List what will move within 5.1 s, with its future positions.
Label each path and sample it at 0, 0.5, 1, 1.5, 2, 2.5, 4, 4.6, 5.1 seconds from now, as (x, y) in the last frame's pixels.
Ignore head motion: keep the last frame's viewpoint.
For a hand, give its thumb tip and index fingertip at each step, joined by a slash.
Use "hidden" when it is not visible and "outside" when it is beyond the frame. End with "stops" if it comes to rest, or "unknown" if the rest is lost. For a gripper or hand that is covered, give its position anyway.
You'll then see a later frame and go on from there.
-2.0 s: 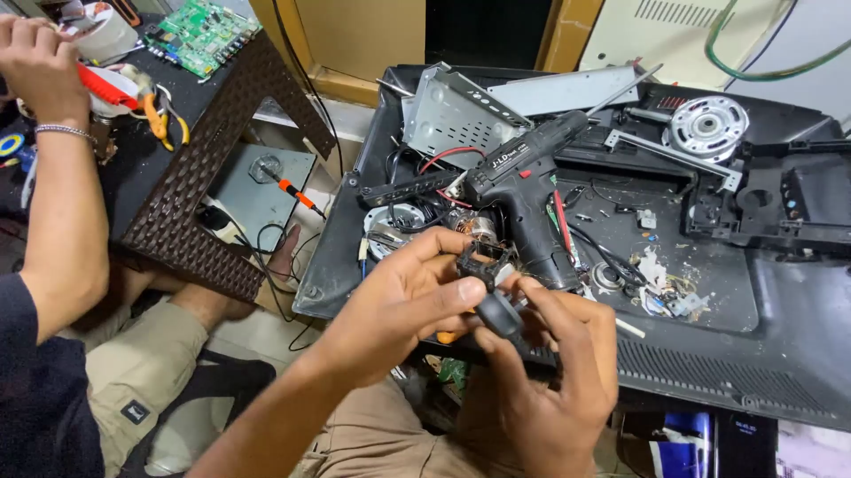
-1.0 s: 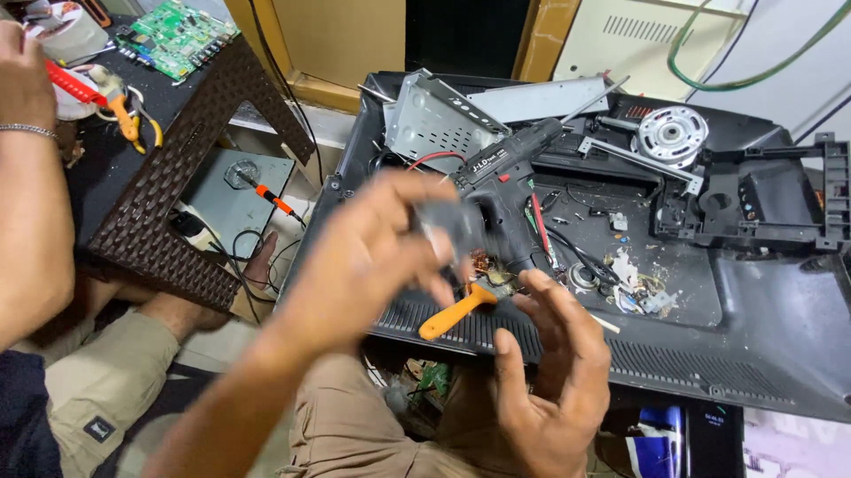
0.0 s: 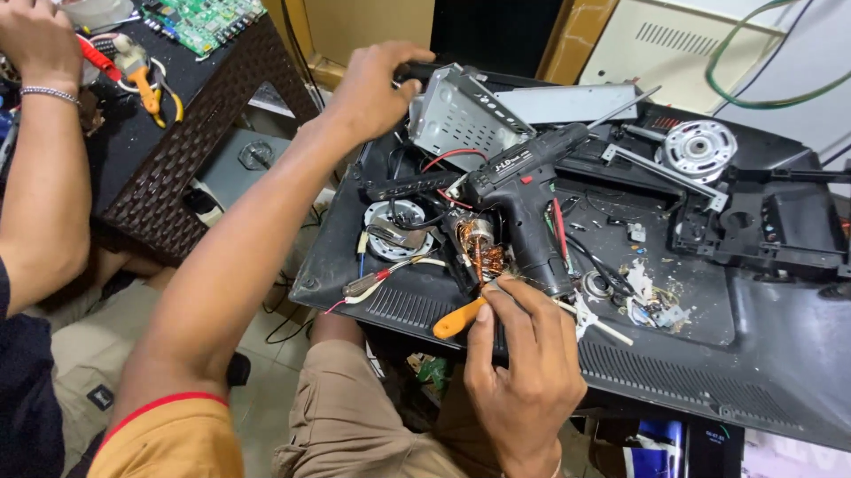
round silver motor housing: (396, 228) (409, 225) (413, 229) (388, 216) (393, 145) (415, 33) hidden hidden hidden
long black plastic piece: (455, 259) (455, 259) (455, 259) (455, 259) (455, 259) (455, 259) (462, 263) (446, 155) outside
left hand: (415, 88)/(433, 57) (406, 265)/(397, 228) (400, 228)/(418, 221) (371, 198)/(377, 183) (354, 125)/(356, 106) (390, 3)/outside (452, 227)/(456, 218) (431, 168)/(432, 154) outside
right hand: (491, 301)/(487, 291) (482, 300)/(475, 295) (482, 304)/(475, 296) (480, 306)/(473, 296) (480, 310)/(472, 296) (482, 314)/(473, 301) (478, 314)/(474, 299) (482, 316)/(477, 306) (478, 320)/(478, 308)

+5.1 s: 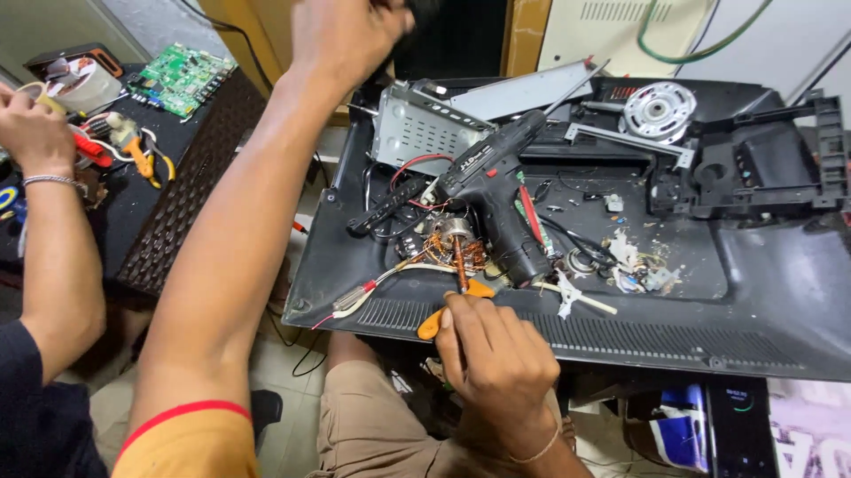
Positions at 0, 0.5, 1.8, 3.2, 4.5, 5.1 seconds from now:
metal ring magnet: hidden hidden hidden (417, 263) (426, 254) (378, 247)
small black ridged component: hidden hidden hidden (475, 286) (503, 260) (478, 278)
bunch of small screws: hidden hidden hidden (413, 283) (418, 281) (368, 275)
left hand: (405, 17)/(397, 14) (374, 53)/(383, 50) (406, 229)/(404, 229) (404, 262)/(419, 252) (408, 250)/(441, 228) (394, 260)/(384, 214)
right hand: (449, 308)/(450, 297) (451, 307)/(450, 296) (449, 308)/(450, 298) (472, 301)/(485, 273) (500, 271)/(509, 247) (472, 298)/(486, 278)

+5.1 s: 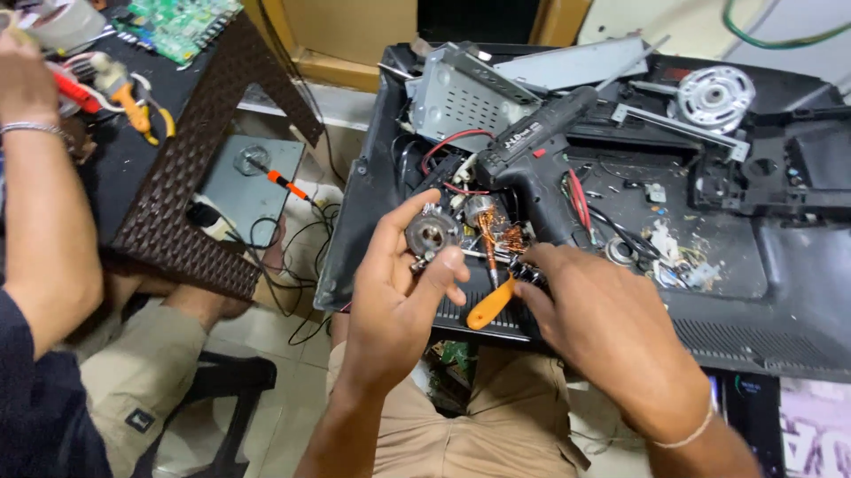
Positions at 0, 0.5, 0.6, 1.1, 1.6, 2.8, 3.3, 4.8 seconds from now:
metal ring magnet: (432, 235) (434, 237) (438, 237) (463, 242) (507, 234) (510, 237) (517, 237) (523, 258)
small black ridged component: (527, 271) (544, 76) (545, 64) (543, 85) stops
bunch of small screws: (419, 266) (417, 265) (418, 264) (435, 251) (485, 240) hidden (504, 259) hidden
left hand: (454, 252)/(436, 197) (459, 261)/(436, 190) (461, 264)/(441, 192) (461, 250)/(466, 203) (471, 219)/(503, 221) (498, 240)/(493, 218) (496, 241)/(494, 224) (474, 228)/(483, 210)
right hand: (520, 292)/(533, 270) (545, 90)/(559, 65) (553, 79)/(560, 53) (501, 236)/(473, 177) (512, 235)/(499, 220) (523, 245)/(505, 212) (521, 249)/(510, 229) (529, 262)/(518, 242)

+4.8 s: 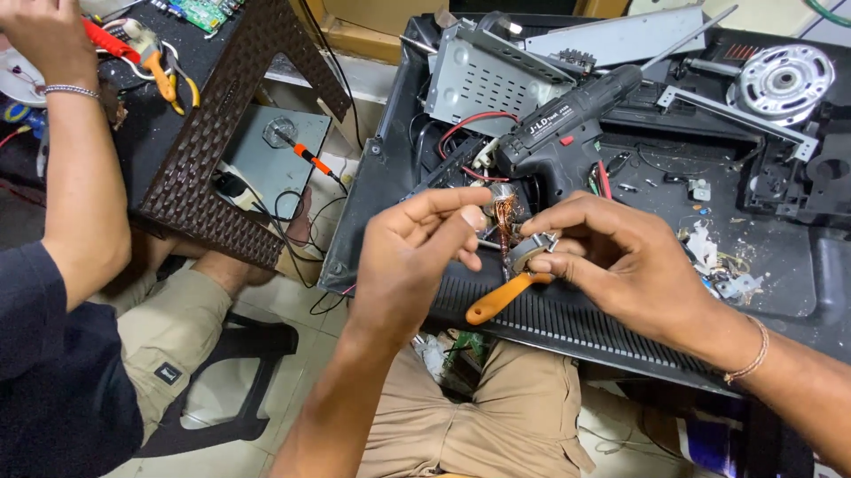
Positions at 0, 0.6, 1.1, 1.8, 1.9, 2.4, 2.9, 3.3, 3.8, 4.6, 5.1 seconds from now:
left hand: (477, 218)/(491, 198) (509, 224)/(510, 227) (516, 242)/(516, 248) (498, 227)/(508, 237) (493, 228)/(507, 230) (492, 249)/(516, 243) (522, 245)/(521, 258) (510, 240)/(514, 230) (494, 247)/(522, 238) (504, 236)/(510, 241) (476, 229)/(493, 237)
right hand: (537, 257)/(527, 235) (527, 264)/(522, 224) (518, 271)/(522, 236) (527, 255)/(525, 236) (528, 255)/(528, 231) (531, 273)/(525, 244) (531, 278)/(524, 249) (540, 267)/(545, 246) (531, 274)/(531, 251) (543, 266)/(547, 237) (544, 274)/(544, 242)

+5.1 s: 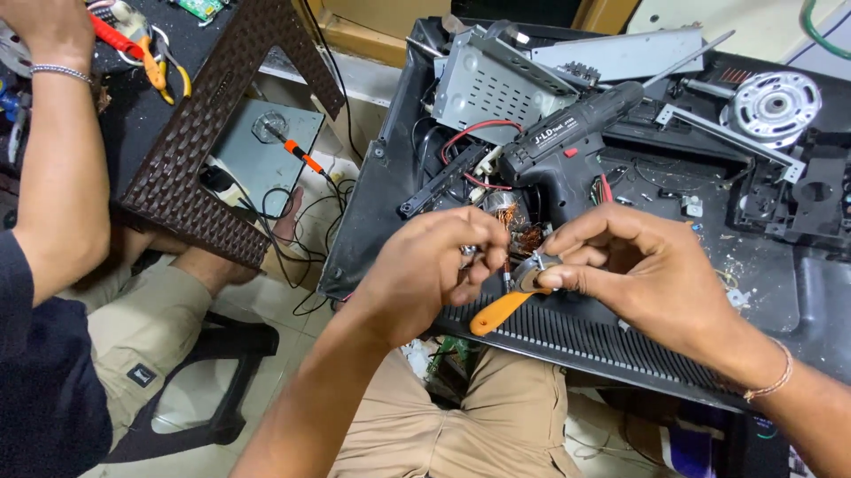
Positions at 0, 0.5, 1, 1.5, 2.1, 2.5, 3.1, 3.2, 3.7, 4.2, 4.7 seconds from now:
bunch of small screws: (468, 252) (472, 255) hidden hidden (471, 255) (468, 257) (478, 260) (477, 260) (472, 264) (477, 272) (483, 280)
left hand: (482, 236)/(499, 244) (528, 253)/(530, 260) (512, 248)/(513, 263) (486, 250)/(502, 253) (545, 271)/(510, 258) (526, 256)/(516, 263) (488, 235)/(504, 256) (515, 242)/(508, 258) (533, 274)/(518, 271) (537, 293)/(509, 294) (540, 290)/(516, 290)
right hand: (548, 283)/(549, 251) (543, 286)/(546, 256) (540, 282)/(525, 257) (537, 282)/(532, 250) (542, 273)/(535, 249) (544, 276)/(532, 238) (558, 266)/(554, 229) (557, 267)/(556, 227) (548, 273)/(555, 236) (548, 278)/(550, 249) (551, 273)/(553, 245)

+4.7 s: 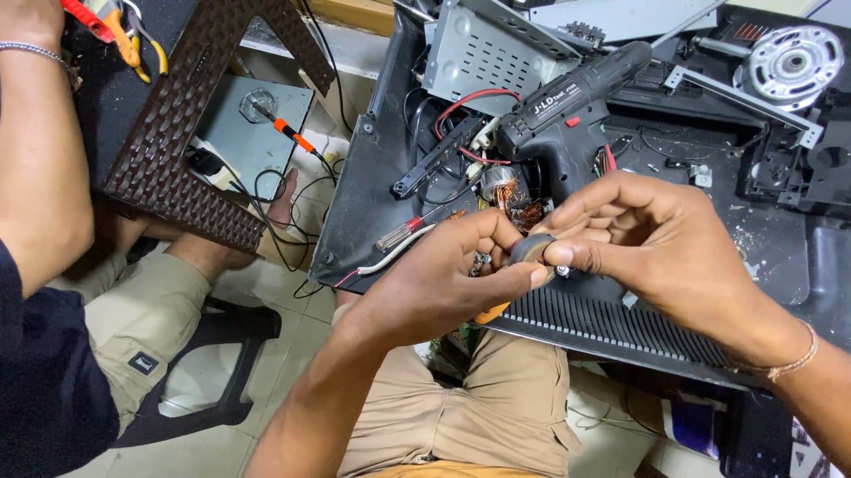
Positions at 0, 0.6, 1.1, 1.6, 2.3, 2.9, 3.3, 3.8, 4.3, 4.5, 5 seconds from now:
metal ring magnet: (532, 256) (519, 235) (511, 241) (488, 192) (474, 186) (471, 187) (411, 171) (413, 178) (416, 188) (427, 191) (440, 194)
orange-handled scraper: (493, 311) (493, 311) (493, 311) (493, 311) (493, 311) (493, 311) (493, 311) (540, 285) stops
bunch of small screws: (480, 263) (473, 247) (466, 240) (461, 233) (437, 262) (435, 264) hidden hidden hidden hidden hidden
left hand: (541, 272)/(515, 273) (523, 241)/(510, 246) (508, 237)/(512, 252) (467, 167)/(498, 190) (432, 141)/(465, 202) (428, 140)/(485, 204) (384, 134)/(424, 191) (380, 140)/(431, 187) (390, 148)/(427, 197) (409, 156)/(434, 198) (428, 158)/(448, 203)
right hand: (553, 254)/(554, 224) (552, 247)/(539, 211) (553, 249)/(546, 244) (533, 240)/(515, 230) (479, 256)/(430, 255) (522, 237)/(451, 263) (506, 203)/(478, 205) (544, 247)/(547, 250) (504, 240)/(510, 213) (516, 223)/(509, 216) (481, 218)/(482, 223)

